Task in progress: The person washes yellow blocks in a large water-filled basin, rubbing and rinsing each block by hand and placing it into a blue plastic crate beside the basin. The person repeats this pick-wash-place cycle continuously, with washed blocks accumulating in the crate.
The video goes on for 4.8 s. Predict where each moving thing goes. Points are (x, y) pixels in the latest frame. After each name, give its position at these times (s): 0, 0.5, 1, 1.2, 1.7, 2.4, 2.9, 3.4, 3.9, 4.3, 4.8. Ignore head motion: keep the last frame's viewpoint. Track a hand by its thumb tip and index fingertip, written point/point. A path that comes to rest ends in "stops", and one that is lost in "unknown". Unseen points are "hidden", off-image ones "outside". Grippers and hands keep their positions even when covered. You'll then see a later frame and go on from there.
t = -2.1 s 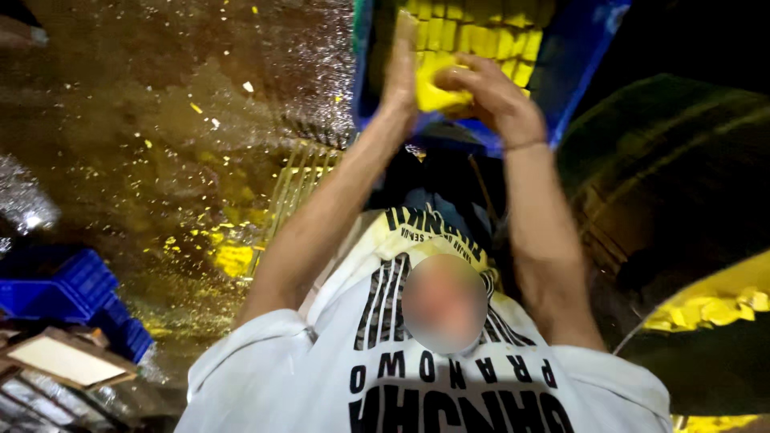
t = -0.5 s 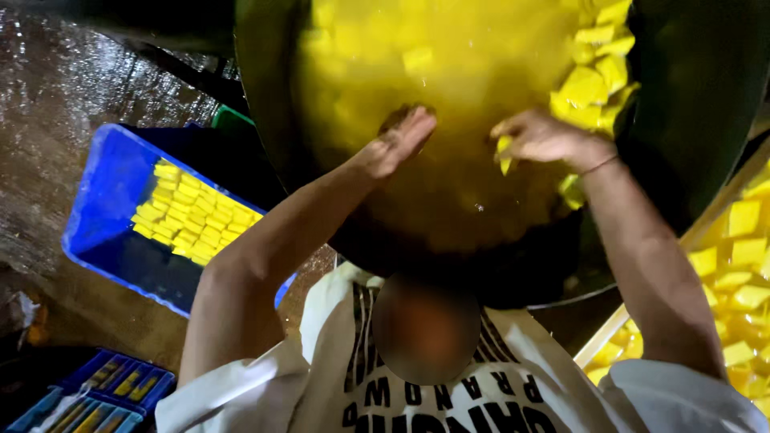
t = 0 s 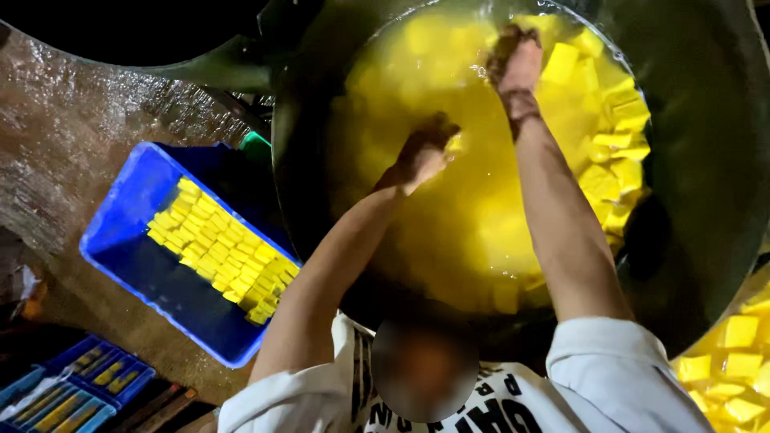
stack of yellow blocks: (454, 142) (480, 126) (419, 86) (378, 75) (373, 90) (303, 210) (279, 258) (312, 247) hidden hidden hidden
left hand: (461, 135)/(464, 121) (467, 89)/(487, 93) (381, 71)/(412, 51) (341, 64)/(364, 45) (328, 80)/(353, 60) (274, 187)/(289, 163) (256, 240)/(278, 218) (284, 245)/(298, 237) (262, 210)/(246, 202) (427, 214)/(436, 206) (423, 195)/(427, 189)
right hand: (485, 27)/(488, 17) (491, 125)/(498, 111) (463, 65)/(467, 42) (449, 66)/(448, 40) (371, 147)/(367, 135) (294, 232)/(294, 213) (262, 282)/(257, 256) (303, 258)/(305, 234) (298, 324)/(293, 286) (493, 228)/(499, 203) (514, 164)/(508, 147)

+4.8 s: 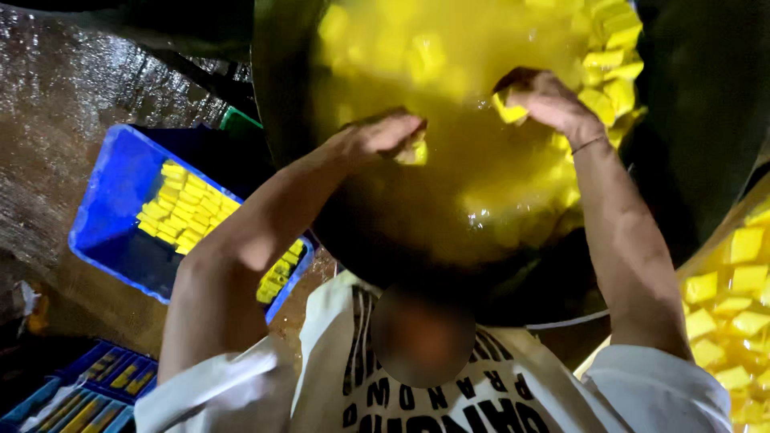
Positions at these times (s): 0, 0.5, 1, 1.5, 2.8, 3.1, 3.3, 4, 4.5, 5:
stack of yellow blocks: (416, 150) (445, 117) (482, 75) (451, 48) (258, 144) (280, 217) (275, 236) (275, 268) hidden hidden
left hand: (411, 148)/(414, 142) (440, 78)/(435, 71) (463, 34)/(482, 30) (419, 26)/(448, 11) (221, 157)/(233, 115) (270, 202)/(279, 167) (278, 215)/(288, 186) (241, 285)/(245, 272) (255, 208)/(223, 204) (492, 196)/(495, 181)
right hand: (501, 99)/(493, 83) outside (492, 71)/(501, 53) outside (427, 179)/(413, 149) (267, 248)/(255, 220) (248, 273)/(221, 237) (272, 270)/(278, 245) (295, 288)/(283, 255) (560, 210)/(559, 205)

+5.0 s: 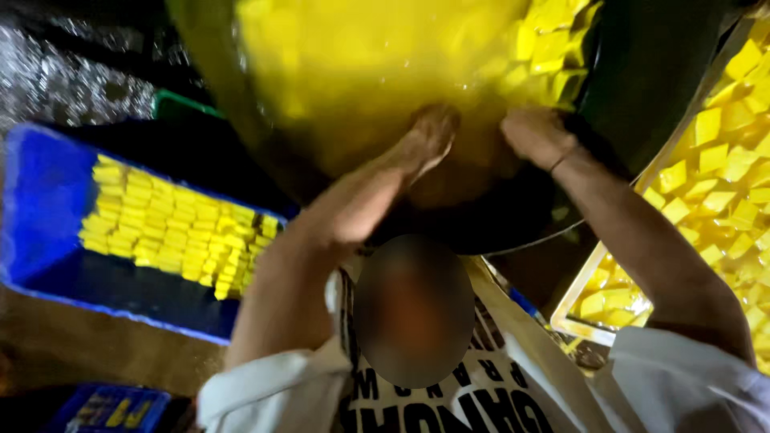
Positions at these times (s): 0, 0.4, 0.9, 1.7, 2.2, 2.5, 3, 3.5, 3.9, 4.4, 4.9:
stack of yellow blocks: hidden hidden (444, 47) (433, 1) (361, 23) (297, 42) (177, 77) (220, 169) (227, 212) (242, 202) hidden
left hand: (449, 134)/(450, 119) (450, 89)/(451, 99) (451, 39)/(438, 28) outside unknown
right hand: (517, 136)/(515, 132) (512, 90)/(505, 74) (472, 7)/outside (467, 6)/outside (475, 43)/(472, 41) (370, 37)/(369, 32) (367, 23)/(365, 13) (190, 199)/(169, 171) (200, 239)/(198, 215) (242, 216)/(233, 188) (262, 250)/(239, 213)

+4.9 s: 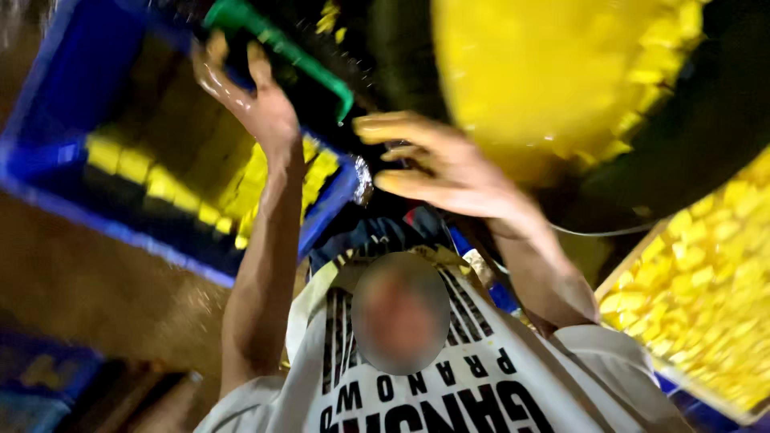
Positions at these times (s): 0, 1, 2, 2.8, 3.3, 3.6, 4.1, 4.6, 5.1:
stack of yellow blocks: hidden hidden outside outside outside outside (390, 73) (283, 163) (255, 198)
left hand: (266, 59)/(226, 52) (521, 71)/(509, 64) outside outside outside outside (339, 42)/(350, 5) (245, 140)/(268, 111) (303, 216)/(271, 213)
right hand: (397, 189)/(381, 142) (589, 66)/(579, 48) outside (531, 37)/(543, 20) (461, 18)/outside (492, 8)/outside (409, 102)/(404, 67) (264, 185)/(243, 161) (237, 218)/(230, 186)

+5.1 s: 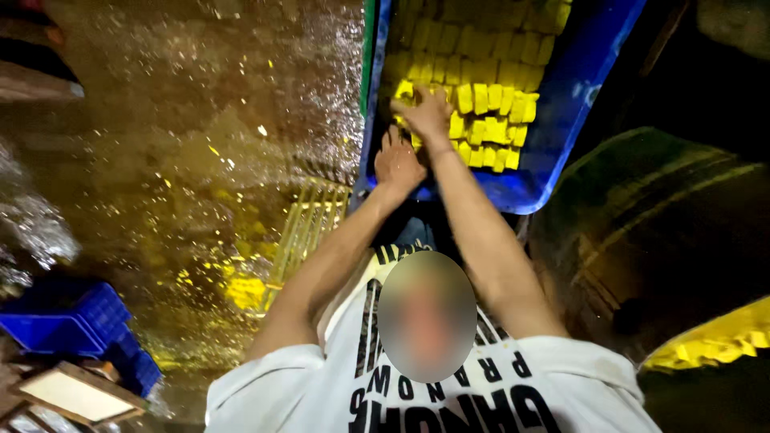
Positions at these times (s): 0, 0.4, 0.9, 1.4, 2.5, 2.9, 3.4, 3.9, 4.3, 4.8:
stack of yellow blocks: hidden hidden hidden (582, 299) (721, 265) (730, 284) (769, 269) outside outside (669, 212)
left hand: (416, 155)/(403, 121) (464, 115)/(443, 64) (606, 313)/(616, 310) (594, 297)/(598, 297) (738, 259)/(732, 259) (760, 258)/(767, 280) unknown
right hand: (391, 95)/(418, 69) (552, 190)/(559, 151) (606, 333)/(621, 323) (591, 315)/(594, 304) (730, 304)/(739, 294) (752, 295)/(749, 286) (659, 279)/(665, 275) (669, 236)/(699, 233) (687, 277)/(704, 260) (714, 260)/(731, 230)

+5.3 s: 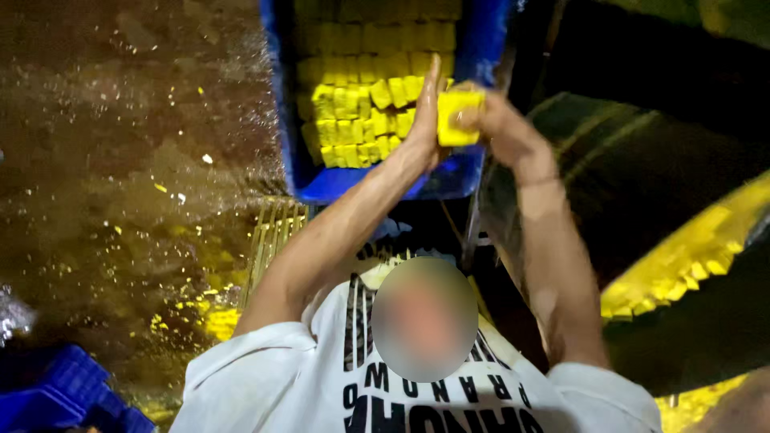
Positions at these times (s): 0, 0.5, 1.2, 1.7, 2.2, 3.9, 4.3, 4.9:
stack of yellow blocks: (460, 118) (411, 70) hidden hidden hidden hidden hidden hidden
stack of yellow blocks: hidden hidden hidden hidden (645, 180) hidden (684, 149) (567, 165)
left hand: (434, 58)/(471, 77) (389, 40)/(386, 34) (672, 239)/(695, 228) (551, 209)/(558, 201) (653, 173)/(661, 160) unknown
right hand: (460, 114)/(445, 86) (385, 68)/(419, 44) (661, 299)/(686, 288) (586, 245)/(587, 232) (695, 200)/(704, 203) (580, 246)/(582, 239) (605, 255)/(597, 220) (597, 202)/(618, 162)

